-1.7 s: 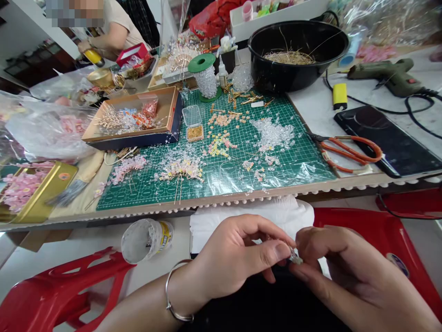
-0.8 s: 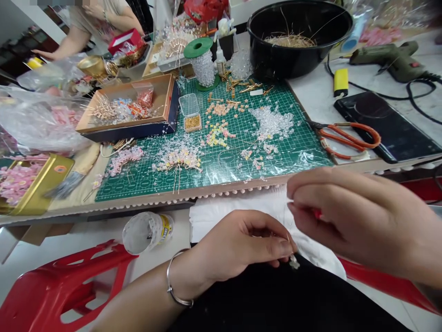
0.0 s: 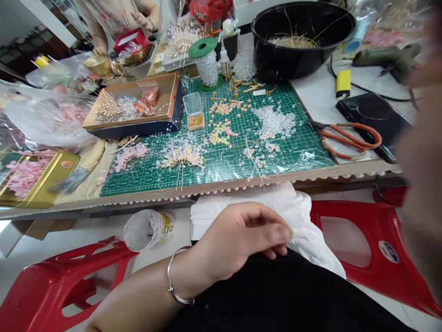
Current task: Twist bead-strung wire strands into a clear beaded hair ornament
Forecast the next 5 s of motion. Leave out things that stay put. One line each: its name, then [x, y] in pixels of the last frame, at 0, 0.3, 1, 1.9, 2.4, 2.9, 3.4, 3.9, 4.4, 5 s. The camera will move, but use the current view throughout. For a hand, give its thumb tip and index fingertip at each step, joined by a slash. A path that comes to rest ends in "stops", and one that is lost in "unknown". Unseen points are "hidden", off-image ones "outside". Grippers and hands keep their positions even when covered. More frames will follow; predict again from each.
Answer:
beaded wire hair ornament: [291, 240] [287, 212] [296, 229] [294, 185] [292, 181] [283, 199] [295, 205] [288, 186] [287, 181] [306, 231]
left hand: [307, 240]/[296, 246] [287, 207]/[287, 208] [262, 221]/[290, 215] [288, 174]/[289, 186] [283, 190]/[284, 194] [286, 206]/[285, 203] [291, 209]/[283, 217] [288, 191]/[281, 203] [285, 181]/[280, 197] [316, 232]/[296, 238]

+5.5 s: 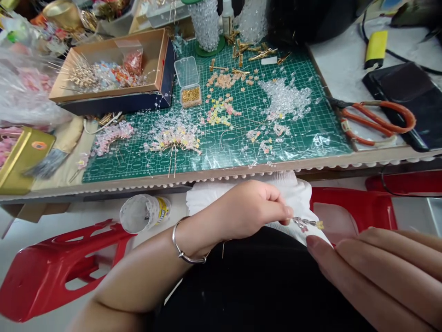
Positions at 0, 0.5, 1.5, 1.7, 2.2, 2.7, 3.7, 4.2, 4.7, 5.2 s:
beaded wire hair ornament: [304, 224] [302, 216] [138, 205] [85, 203] [92, 184] [87, 174] outside outside [20, 17] [142, 142]
clear bead-strung wire strand: hidden hidden hidden hidden [145, 136] [147, 130] [96, 60] [109, 72] [104, 48] [191, 170]
left hand: [301, 215]/[289, 226] [310, 210]/[291, 218] [123, 226]/[158, 210] [65, 214]/[97, 226] [82, 186]/[105, 196] [80, 174]/[102, 183] outside outside/[17, 6] [45, 18]/[54, 36] [155, 159]/[151, 168]

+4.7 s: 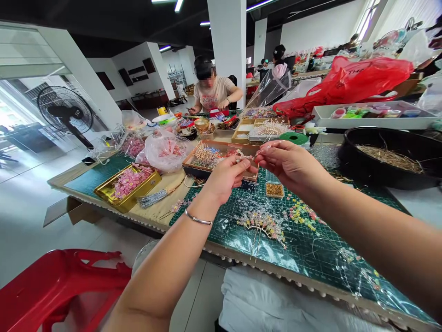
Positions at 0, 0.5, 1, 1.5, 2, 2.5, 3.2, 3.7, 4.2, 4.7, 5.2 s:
beaded wire hair ornament: [242, 159] [336, 266] outside outside outside outside [426, 330] outside outside outside outside
clear bead-strung wire strand: [260, 169] [408, 322] hidden outside outside outside outside outside hidden hidden hidden
left hand: [253, 162]/[250, 166] [358, 289]/[348, 291] outside outside outside outside outside outside outside outside outside
right hand: [261, 145]/[256, 143] outside/[383, 311] outside outside outside outside outside outside outside outside outside

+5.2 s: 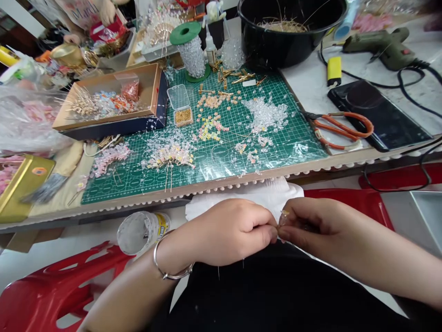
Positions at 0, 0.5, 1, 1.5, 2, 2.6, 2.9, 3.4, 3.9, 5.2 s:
beaded wire hair ornament: [282, 224] [284, 228] [283, 227] [284, 236] [280, 234] [285, 236] [286, 218] [307, 186] [312, 176] [297, 212]
clear bead-strung wire strand: hidden hidden hidden hidden hidden [269, 272] [267, 259] [271, 220] [277, 176] [282, 248]
left hand: [278, 234]/[271, 249] [284, 239]/[266, 255] [285, 235]/[269, 248] [284, 247]/[273, 257] [280, 242]/[267, 255] [265, 222]/[271, 231] [269, 202]/[270, 214] [299, 217]/[305, 205] [287, 210]/[299, 210] [288, 193]/[282, 200]
right hand: [277, 229]/[293, 240] [276, 231]/[291, 242] [281, 227]/[287, 243] [278, 235]/[291, 253] [275, 234]/[289, 255] [275, 237]/[293, 250] [276, 219]/[294, 230] [309, 182]/[305, 201] [312, 174]/[318, 196] [283, 219]/[298, 230]

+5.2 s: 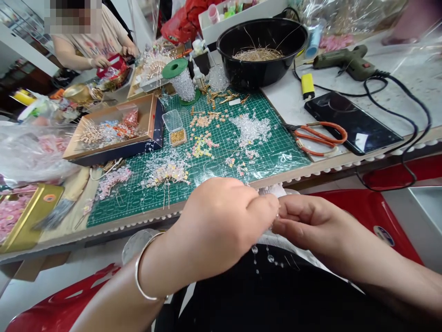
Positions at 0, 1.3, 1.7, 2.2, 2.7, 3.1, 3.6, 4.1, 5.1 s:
beaded wire hair ornament: [275, 221] [281, 191] [278, 220] [270, 224] [268, 212] [281, 198] [276, 201] [275, 210] [260, 204]
clear bead-strung wire strand: [265, 257] hidden [273, 259] [251, 246] [241, 222] hidden hidden hidden [258, 249]
left hand: [262, 205]/[261, 211] [258, 208]/[260, 191] [267, 207]/[254, 190] [243, 215]/[253, 223] [244, 215]/[262, 227] [272, 231]/[280, 217] [276, 242]/[273, 224] [275, 218]/[273, 219] [263, 210]/[260, 217]
right hand: [264, 229]/[281, 238] [282, 192]/[298, 213] [284, 218]/[297, 235] [268, 223]/[285, 239] [268, 210]/[282, 226] [277, 195]/[293, 215] [273, 200]/[295, 222] [270, 207]/[285, 229] [270, 203]/[277, 222]

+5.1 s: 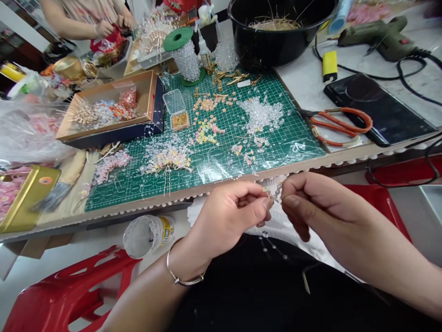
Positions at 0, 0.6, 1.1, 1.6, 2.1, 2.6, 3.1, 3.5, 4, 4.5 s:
beaded wire hair ornament: [272, 195] [265, 191] [260, 179] [271, 215] [281, 219] [283, 221] [290, 219] [294, 219] [293, 221] [284, 219]
clear bead-strung wire strand: [269, 243] [269, 237] [286, 235] [307, 232] [317, 247] [323, 251] [312, 249] [338, 265] [338, 285] [294, 262]
left hand: [276, 202]/[272, 209] [272, 191]/[271, 200] [257, 178]/[258, 184] [289, 206]/[275, 217] [283, 228]/[291, 222] [311, 229]/[289, 222] [294, 225]/[288, 228] [286, 226]/[301, 227] [291, 237]/[291, 230] [295, 224]/[275, 215]
right hand: [284, 195]/[290, 215] [299, 221]/[295, 225] [271, 209]/[255, 200] [343, 185]/[318, 176] [292, 213]/[285, 213] [298, 218]/[289, 216] [292, 218]/[284, 206] [311, 220]/[297, 207] [304, 226]/[295, 211] [285, 216]/[280, 205]

